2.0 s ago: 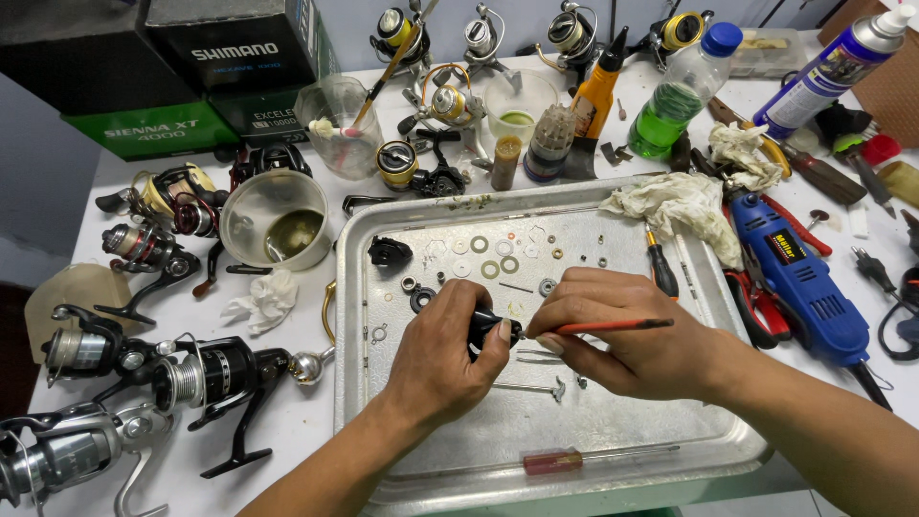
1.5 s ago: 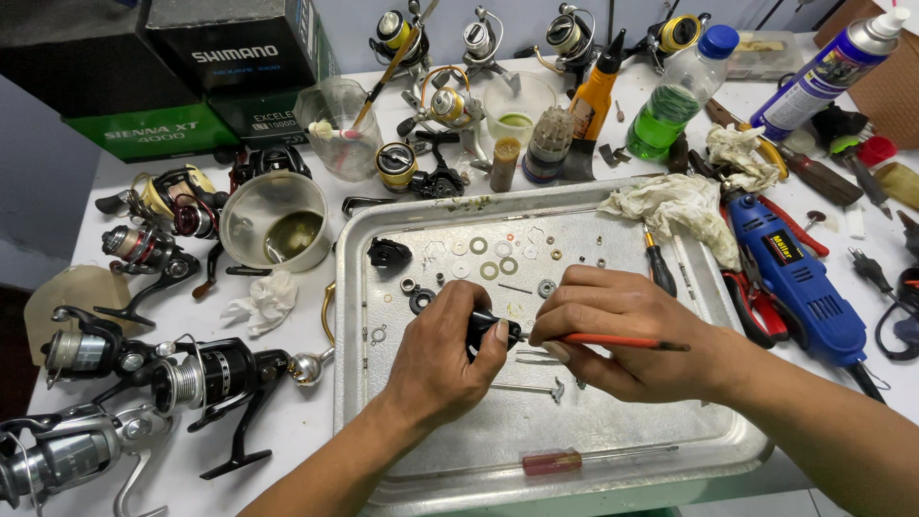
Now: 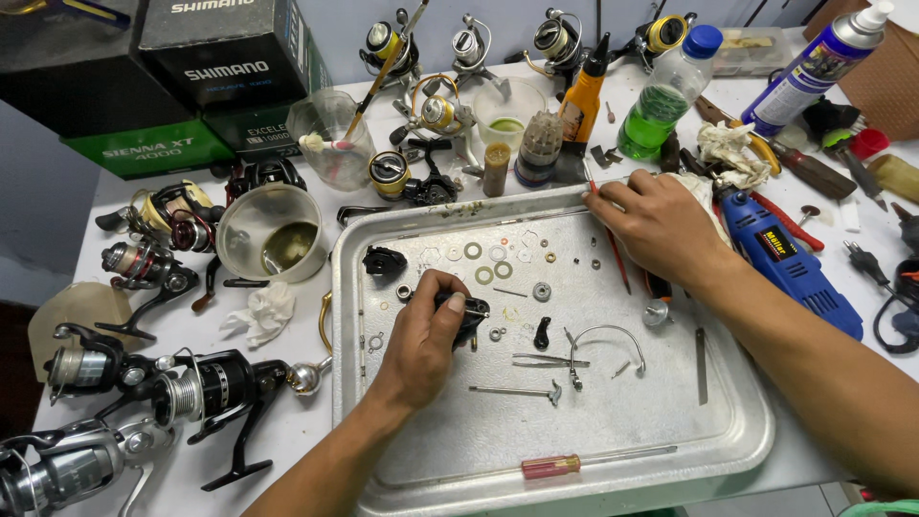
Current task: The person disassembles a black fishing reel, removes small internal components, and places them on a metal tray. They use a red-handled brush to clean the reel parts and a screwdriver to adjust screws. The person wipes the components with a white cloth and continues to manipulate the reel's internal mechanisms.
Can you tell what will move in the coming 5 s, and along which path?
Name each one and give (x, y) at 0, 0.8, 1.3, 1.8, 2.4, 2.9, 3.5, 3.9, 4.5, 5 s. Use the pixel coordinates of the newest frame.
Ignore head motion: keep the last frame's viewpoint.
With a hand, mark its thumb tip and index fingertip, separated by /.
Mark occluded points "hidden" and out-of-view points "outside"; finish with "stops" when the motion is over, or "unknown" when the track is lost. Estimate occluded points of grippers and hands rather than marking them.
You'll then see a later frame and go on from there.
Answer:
black fishing reel rotor: (465, 316) (461, 313) (463, 313) (465, 316) (463, 319) (472, 328) (478, 341) (478, 346) (468, 345) (466, 344)
small black bail arm lever: (541, 333) (541, 333) (541, 333) (541, 333) (539, 336) (540, 318) (512, 301) (505, 307) (493, 298) (488, 305)
left hand: (458, 300)/(469, 303) (447, 288)/(470, 287) (447, 288)/(471, 288) (450, 290)/(476, 292) (450, 288)/(474, 290) (463, 301)/(486, 305) (475, 298)/(500, 320) (478, 296)/(499, 333) (470, 286)/(499, 342) (470, 284)/(501, 343)
right hand: (608, 204)/(596, 200) (618, 216)/(616, 201) (592, 374)/(572, 365) (596, 319)/(586, 300) (554, 334)/(539, 328) (551, 319)/(541, 308) (524, 304)/(513, 295) (517, 309)/(507, 294) (506, 294)/(496, 284) (503, 300)/(489, 296)

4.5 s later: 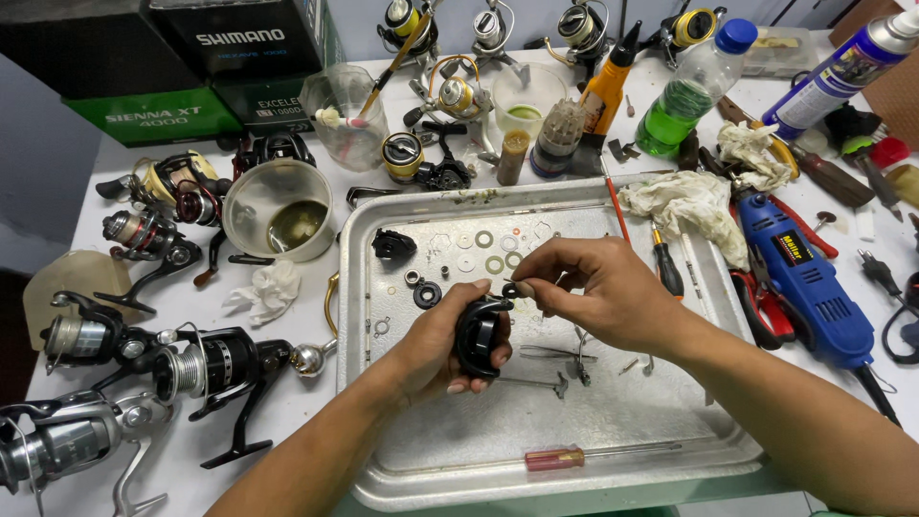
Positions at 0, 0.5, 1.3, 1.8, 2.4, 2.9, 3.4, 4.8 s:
black fishing reel rotor: (480, 336) (477, 335) (487, 332) (495, 324) (493, 322) (494, 324) (494, 324) (496, 314)
small black bail arm lever: (511, 290) (508, 296) (511, 304) (516, 316) (517, 316) (518, 317) (518, 317) (534, 305)
left hand: (484, 276)/(511, 334) (484, 275)/(513, 336) (491, 284)/(512, 318) (493, 307)/(507, 303) (494, 320)/(496, 301) (495, 319)/(496, 300) (493, 322)/(496, 302) (517, 318)/(525, 311)
right hand: (523, 287)/(513, 276) (521, 292)/(507, 287) (527, 300)/(515, 300) (536, 318)/(530, 321) (552, 322)/(534, 321) (557, 326)/(532, 324) (554, 328)/(529, 325) (545, 325)/(533, 289)

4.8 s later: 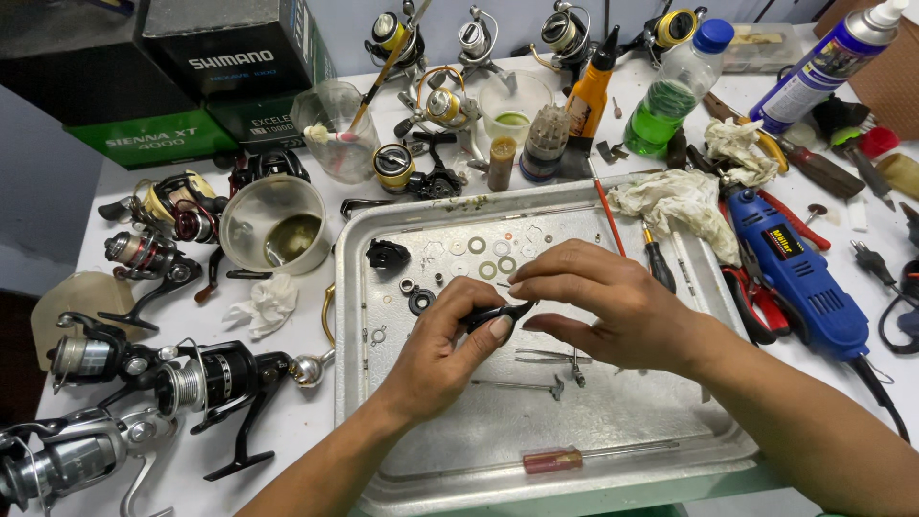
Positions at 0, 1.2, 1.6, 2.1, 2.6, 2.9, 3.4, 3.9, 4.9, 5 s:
black fishing reel rotor: (484, 319) (487, 317) (489, 313) (487, 313) (485, 313) (483, 311) (465, 292) stops
small black bail arm lever: (518, 309) (524, 304) (520, 296) (516, 300) (516, 300) (513, 298) (491, 272) (486, 271) stops
stained white cloth: (678, 201) (678, 201) (678, 201) (678, 201) (678, 201) (678, 201) (664, 197) (685, 170) (767, 174) (753, 168)
left hand: (504, 322)/(513, 314) (500, 320)/(509, 299) (493, 312)/(500, 296) (502, 317)/(500, 301) (503, 318)/(498, 303) (498, 316)/(496, 302) (473, 291)/(480, 279) (469, 290)/(478, 276) stops
right hand: (531, 327)/(516, 293) (543, 293)/(531, 294) (538, 287)/(525, 284) (521, 301)/(520, 287) (519, 303)/(518, 289) (517, 300)/(514, 286) (666, 208)/(671, 161) (694, 165)/(695, 161) (747, 183)/(743, 161) (720, 196)/(735, 169)

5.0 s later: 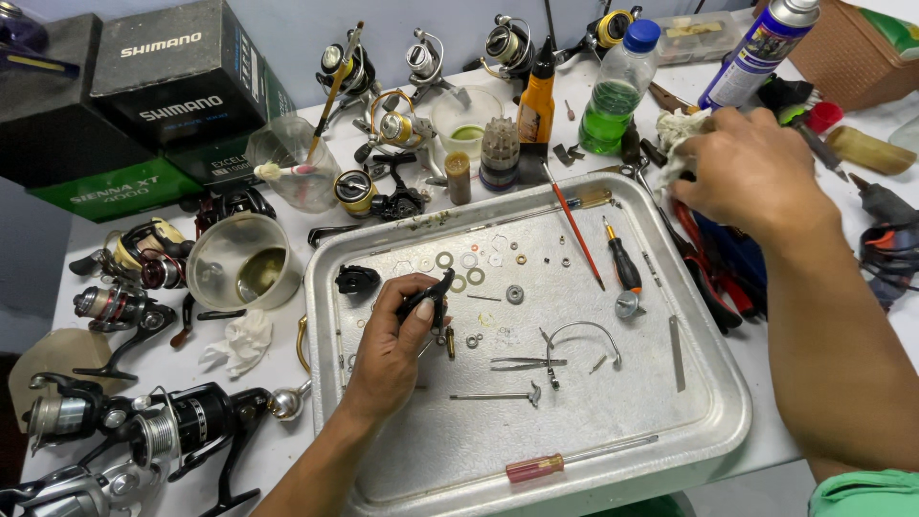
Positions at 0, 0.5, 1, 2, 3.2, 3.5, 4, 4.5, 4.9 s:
black fishing reel rotor: (425, 306) (426, 306) (434, 311) (438, 313) (442, 320) (449, 321) (458, 329) stops
small black bail arm lever: (444, 283) (446, 283) (455, 290) (461, 294) (467, 301) (474, 305) (489, 315) (483, 318) (476, 322)
left hand: (427, 304)/(439, 289) (430, 303)/(438, 295) (436, 314)/(446, 295) (442, 312)/(448, 302) (452, 320)/(455, 308) (458, 322)/(460, 308) (472, 333)/(471, 316) stops
right hand: (670, 186)/(683, 158) (626, 210)/(621, 196) (619, 206)/(624, 191) (590, 291)/(595, 276) (569, 300)/(559, 296) (538, 297)/(527, 302) (526, 317)/(513, 310) (504, 318)/(495, 320) (489, 330)/(486, 329)

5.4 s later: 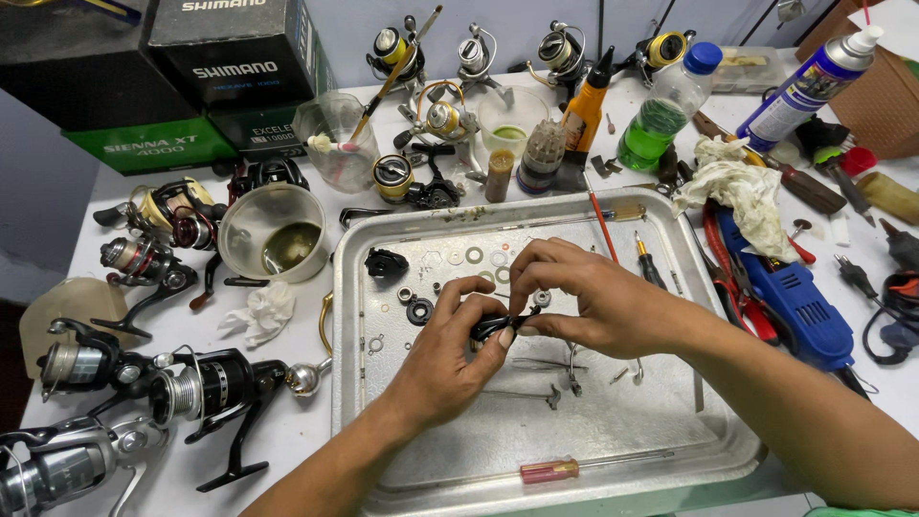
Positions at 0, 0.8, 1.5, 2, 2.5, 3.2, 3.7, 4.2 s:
black fishing reel rotor: (491, 327) (491, 327) (481, 314) (480, 310) (474, 307) (473, 303) stops
small black bail arm lever: (517, 320) (511, 320) (507, 297) (504, 294) (495, 287) (492, 285) (488, 283) (485, 282)
stained white cloth: (740, 192) (740, 192) (740, 192) (740, 192) (720, 180) (732, 192) stops
black and orange screwdriver: (648, 266) (648, 266) (648, 266) (648, 266) (648, 266) (676, 244) (685, 227) (674, 239)
left hand: (509, 333)/(507, 318) (511, 333)/(509, 310) (484, 312)/(496, 299) (483, 312)/(494, 303) (475, 306)/(486, 296) (473, 301)/(480, 297) (469, 297)/(476, 294) (466, 297)/(474, 291)
right hand: (516, 328)/(517, 315) (515, 325)/(502, 303) (620, 233)/(631, 234) (704, 200)/(722, 166) (709, 201)/(712, 194) (643, 247)/(666, 248) (657, 229)/(662, 231) (643, 232)/(661, 247)

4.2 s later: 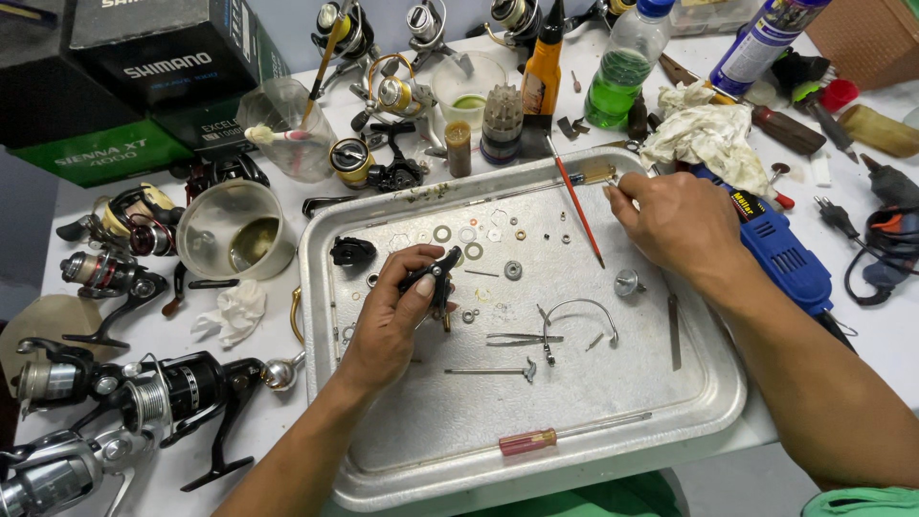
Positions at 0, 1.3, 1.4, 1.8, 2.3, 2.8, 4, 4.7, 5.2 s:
black fishing reel rotor: (431, 281) (390, 259) (376, 253) (311, 237) (362, 245) (361, 246) (429, 232) stops
small black bail arm lever: (448, 260) (384, 228) (368, 221) (298, 204) (368, 217) (362, 218) (420, 196) (413, 190) (401, 189)
black and orange screwdriver: (623, 197) (600, 227) (594, 223) (554, 225) (519, 273) (516, 296) (489, 279) (487, 288) (478, 309)
left hand: (429, 278)/(439, 270) (365, 256)/(383, 239) (349, 252)/(368, 229) (282, 237)/(303, 216) (351, 242)/(368, 226) (348, 241)/(363, 228) (399, 230)/(425, 197) (395, 219)/(430, 215) (386, 219)/(422, 215)
right hand: (613, 192)/(634, 205) (575, 231)/(568, 219) (571, 229)/(565, 212) (541, 230)/(534, 214) (515, 278)/(505, 260) (502, 296)/(497, 290) (456, 309)/(457, 281) (451, 315)/(449, 292) (451, 320)/(438, 310)

